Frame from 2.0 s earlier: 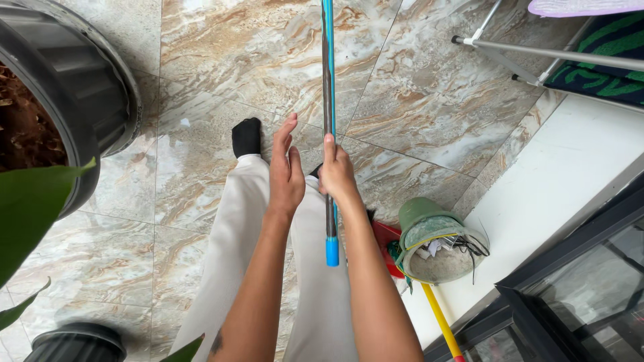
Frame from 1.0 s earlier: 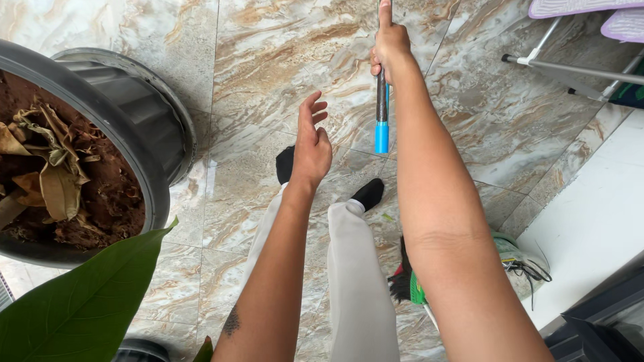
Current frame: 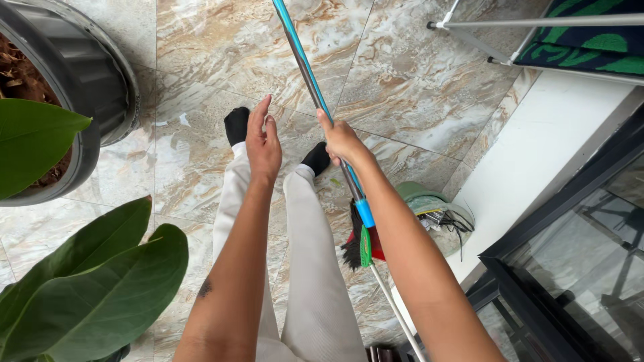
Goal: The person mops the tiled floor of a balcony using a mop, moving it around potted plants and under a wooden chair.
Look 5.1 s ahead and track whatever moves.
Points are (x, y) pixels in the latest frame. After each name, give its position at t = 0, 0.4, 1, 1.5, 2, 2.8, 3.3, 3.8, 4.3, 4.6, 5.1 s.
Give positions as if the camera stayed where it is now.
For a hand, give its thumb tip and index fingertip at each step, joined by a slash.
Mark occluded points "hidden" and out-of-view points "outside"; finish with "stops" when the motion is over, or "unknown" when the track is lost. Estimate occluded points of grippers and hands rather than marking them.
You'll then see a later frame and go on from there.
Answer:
blue-handled string mop: (302, 60) (349, 159) (452, 119) outside outside outside outside outside outside outside outside
left hand: (273, 120)/(270, 97) (353, 215)/(364, 207) (451, 160)/(444, 155) (464, 25)/(450, 23) (496, 60)/(495, 59) outside outside outside outside outside outside
right hand: (319, 111)/(328, 144) (386, 298)/(378, 312) (448, 244)/(442, 258) (491, 105)/(479, 127) (535, 135)/(512, 158) outside/(524, 16) outside/(582, 21) outside outside outside (591, 35)/(565, 73)

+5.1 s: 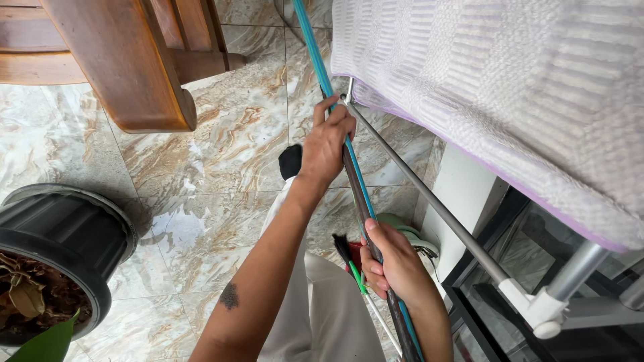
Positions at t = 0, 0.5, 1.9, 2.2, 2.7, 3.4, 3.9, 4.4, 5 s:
blue-handled string mop: (330, 99) (363, 61) (286, 141) (335, 242) (322, 236) (209, 265) (299, 296) (389, 333) (215, 315)
left hand: (339, 126)/(345, 128) (351, 34)/(355, 36) (289, 139)/(294, 141) (339, 252)/(344, 251) (321, 243)/(327, 243) (240, 266)/(234, 267) (329, 312)/(322, 308) (403, 349)/(401, 344) (226, 292)/(224, 296)
right hand: (367, 214)/(361, 240) (374, 108)/(364, 135) (312, 214)/(309, 233) (358, 338)/(353, 354) (336, 324)/(328, 336) (247, 339)/(258, 353) outside outside outside

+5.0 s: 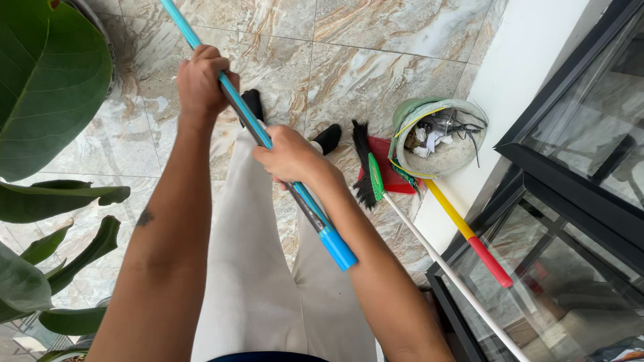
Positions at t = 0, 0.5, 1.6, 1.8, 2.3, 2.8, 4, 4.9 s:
blue-handled string mop: (216, 72) (364, 139) (435, 81) (419, 71) (382, 41) (391, 40) (397, 130) (415, 150)
left hand: (232, 76)/(229, 80) (371, 183)/(371, 179) (415, 112)/(430, 98) (414, 102)/(433, 81) (373, 94)/(372, 76) (386, 54)/(386, 31) (393, 140)/(395, 122) (412, 142)/(415, 135)
right hand: (264, 154)/(275, 159) (370, 269)/(372, 278) (417, 168)/(410, 184) (395, 142)/(388, 156) (351, 87)/(351, 86) (365, 95)/(362, 97) (389, 194)/(380, 201) (415, 154)/(412, 146)

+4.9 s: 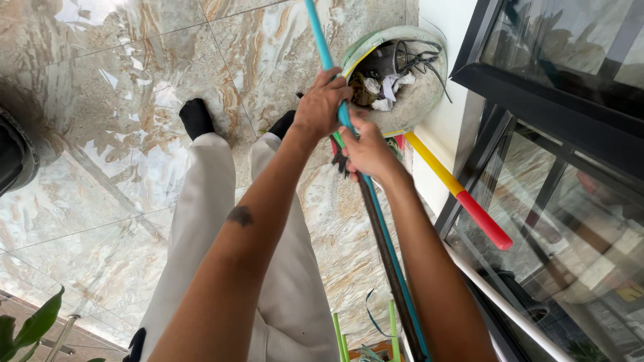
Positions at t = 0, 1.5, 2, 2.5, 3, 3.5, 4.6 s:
blue-handled string mop: (346, 121) (219, 153) (143, 161) (194, 164) (219, 240) (217, 176) (271, 201)
left hand: (346, 109)/(348, 99) (219, 127)/(213, 123) (150, 131)/(138, 132) (195, 135)/(183, 134) (220, 212)/(206, 209) (212, 148)/(206, 150) (271, 177)/(268, 178)
right hand: (338, 130)/(336, 120) (200, 172)/(200, 140) (129, 176)/(125, 144) (175, 189)/(172, 149) (210, 269)/(202, 223) (196, 194)/(193, 162) (252, 218)/(254, 189)

